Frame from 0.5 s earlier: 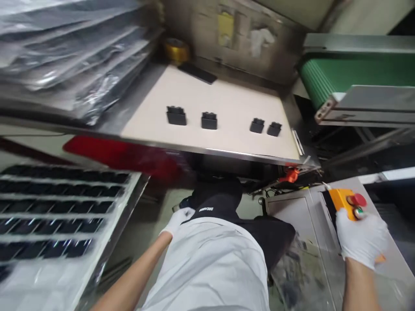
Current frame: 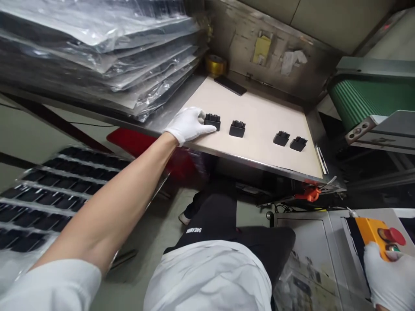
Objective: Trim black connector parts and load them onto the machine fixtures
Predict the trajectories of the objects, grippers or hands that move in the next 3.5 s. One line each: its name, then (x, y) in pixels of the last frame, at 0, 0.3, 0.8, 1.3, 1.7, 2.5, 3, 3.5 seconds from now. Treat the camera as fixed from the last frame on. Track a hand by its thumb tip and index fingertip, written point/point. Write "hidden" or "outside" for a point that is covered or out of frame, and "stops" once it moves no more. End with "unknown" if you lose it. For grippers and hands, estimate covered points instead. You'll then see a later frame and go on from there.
black connector part: (212, 122) (190, 116) (237, 186) (235, 187) (249, 193) (235, 195) (239, 204) (230, 201)
orange air blow gun: (312, 194) (312, 194) (317, 195) (315, 195) (310, 242) (269, 263) (275, 266) (275, 260)
left hand: (216, 129)/(204, 121) (200, 117)/(186, 111) (241, 185)/(237, 184) (242, 184)/(235, 183) (255, 193)/(250, 187) (242, 199)/(239, 190) (244, 203)/(241, 201) (235, 210)/(238, 201)

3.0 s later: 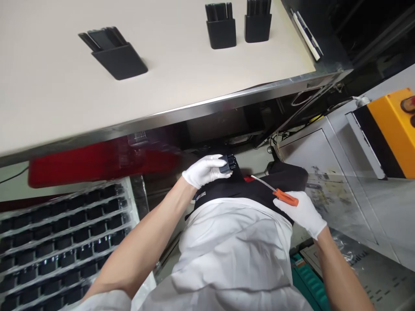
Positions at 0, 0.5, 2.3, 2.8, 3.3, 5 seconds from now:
black connector part: (228, 163) (218, 165) hidden hidden hidden hidden
black connector part: (115, 54) (115, 54) (115, 54) (115, 54) (115, 54) (201, 161)
orange air blow gun: (286, 198) (284, 193) hidden hidden (258, 173) (261, 171)
left hand: (227, 164)/(225, 162) (224, 174)/(223, 162) unknown

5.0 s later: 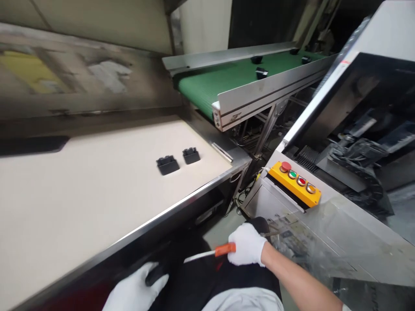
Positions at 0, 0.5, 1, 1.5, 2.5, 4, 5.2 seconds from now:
black connector part: (156, 275) (153, 266) (160, 244) (150, 248) (190, 274) hidden hidden
orange air blow gun: (225, 250) (242, 201) (261, 172) (253, 174) (241, 181) stops
left hand: (167, 270)/(161, 266) (160, 259)/(162, 254) (171, 238)/(170, 226) (161, 243)/(160, 235) (196, 269)/(194, 261) unknown
right hand: (232, 254)/(239, 252) (235, 204)/(233, 200) (247, 174)/(253, 168) (240, 177)/(247, 168) (236, 242)/(236, 245) (243, 243)/(243, 238) (273, 229)/(277, 241)

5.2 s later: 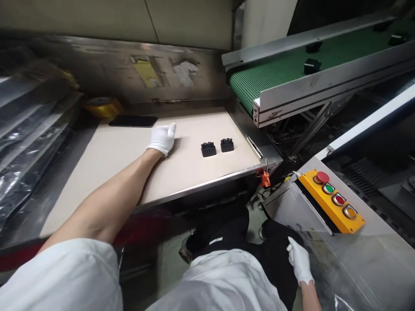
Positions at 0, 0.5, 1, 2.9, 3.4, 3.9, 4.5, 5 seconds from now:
black connector part: (314, 47) (314, 47) (314, 47) (305, 42) (257, 41) (275, 207) (275, 222) (282, 204)
black connector part: (312, 67) (312, 67) (312, 67) hidden (267, 38) (281, 241) (299, 243) (306, 238)
left hand: (175, 126)/(173, 137) (187, 134)/(181, 142) (189, 136)/(184, 145) unknown
right hand: (289, 237)/(291, 251) (294, 238)/(291, 240) unknown

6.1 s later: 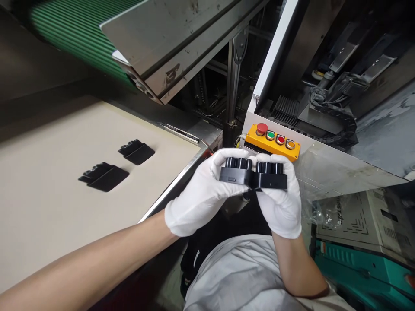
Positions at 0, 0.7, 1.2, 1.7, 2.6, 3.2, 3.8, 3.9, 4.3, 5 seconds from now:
black connector part: (236, 171) (231, 169) (237, 175) (231, 170) (210, 152) (222, 162) (235, 172) (236, 170) (236, 173) (228, 166)
black connector part: (270, 176) (288, 231) (275, 185) (269, 172) (248, 154) (249, 154) (278, 173) (278, 173) (278, 173) (230, 242)
left hand: (256, 191)/(247, 157) (248, 184)/(246, 152) (255, 192)/(247, 161) (259, 183)/(243, 147) (225, 167)/(228, 127) unknown
right hand: (262, 187)/(274, 160) (272, 228)/(285, 200) (261, 189)/(277, 166) (257, 178)/(272, 155) (235, 160)/(246, 125) (242, 156)/(247, 133) (260, 173)/(285, 143) (262, 173)/(286, 144) (260, 176)/(283, 147) (234, 247)/(201, 186)

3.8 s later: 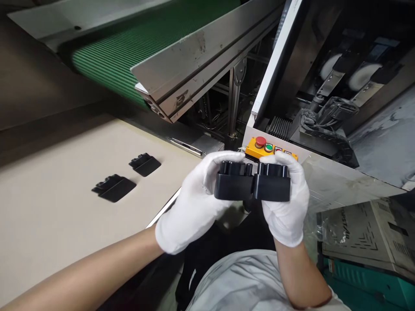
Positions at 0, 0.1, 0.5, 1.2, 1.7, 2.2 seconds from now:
black connector part: (234, 181) (235, 180) (235, 182) (228, 176) (225, 180) (236, 199)
black connector part: (272, 182) (272, 182) (272, 183) (229, 248) (260, 196) (268, 179)
left hand: (248, 195)/(243, 160) (248, 193)/(243, 159) (248, 196)/(243, 161) (240, 184)/(235, 159) (241, 182)/(240, 166) (250, 218)/(253, 191)
right hand: (256, 183)/(278, 156) (258, 183)/(278, 157) (257, 185)/(276, 159) (233, 255)/(204, 194) (250, 199)/(258, 179) (267, 177)/(256, 158)

